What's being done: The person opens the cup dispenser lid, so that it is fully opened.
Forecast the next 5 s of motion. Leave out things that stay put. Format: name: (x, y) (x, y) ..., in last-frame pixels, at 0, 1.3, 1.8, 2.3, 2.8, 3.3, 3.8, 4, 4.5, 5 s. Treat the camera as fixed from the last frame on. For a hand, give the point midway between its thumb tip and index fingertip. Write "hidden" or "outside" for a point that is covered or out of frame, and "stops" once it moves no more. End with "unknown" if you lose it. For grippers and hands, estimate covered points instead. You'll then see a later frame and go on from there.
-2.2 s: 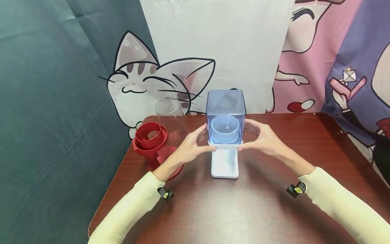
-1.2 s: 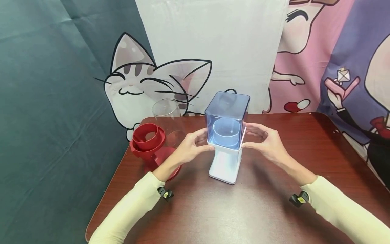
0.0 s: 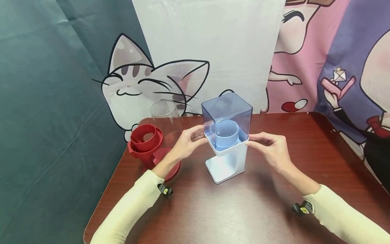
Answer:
left hand: (209, 135) (205, 120) (214, 123) (217, 125) (220, 125) stops
right hand: (248, 140) (237, 137) (234, 140) (236, 142) stops

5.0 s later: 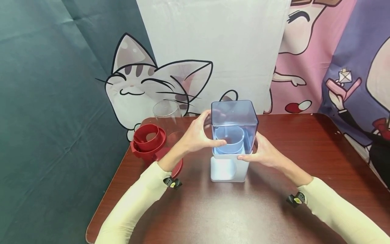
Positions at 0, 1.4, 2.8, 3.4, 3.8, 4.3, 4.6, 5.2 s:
translucent blue square dispenser lid: (233, 127) (232, 125) (229, 109) (225, 98) (223, 95) (221, 100) (222, 106) (226, 116)
left hand: (223, 128) (221, 125) (218, 111) (215, 99) (212, 95) (209, 99) (211, 105) (216, 116)

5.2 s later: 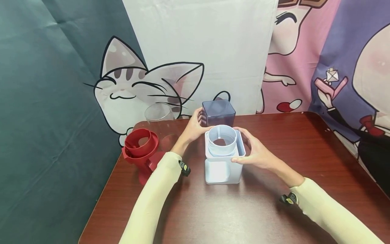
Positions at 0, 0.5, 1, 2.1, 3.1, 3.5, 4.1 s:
translucent blue square dispenser lid: (218, 117) (218, 122) (219, 123) (218, 122) (222, 119) (226, 118) (227, 117)
white cup dispenser base: (224, 157) (224, 157) (224, 157) (223, 157) (227, 153) (229, 150) (231, 148)
left hand: (208, 117) (208, 124) (208, 126) (209, 126) (214, 125) stops
right hand: (232, 144) (232, 144) (232, 144) (232, 144) (235, 139) (238, 137) (241, 134)

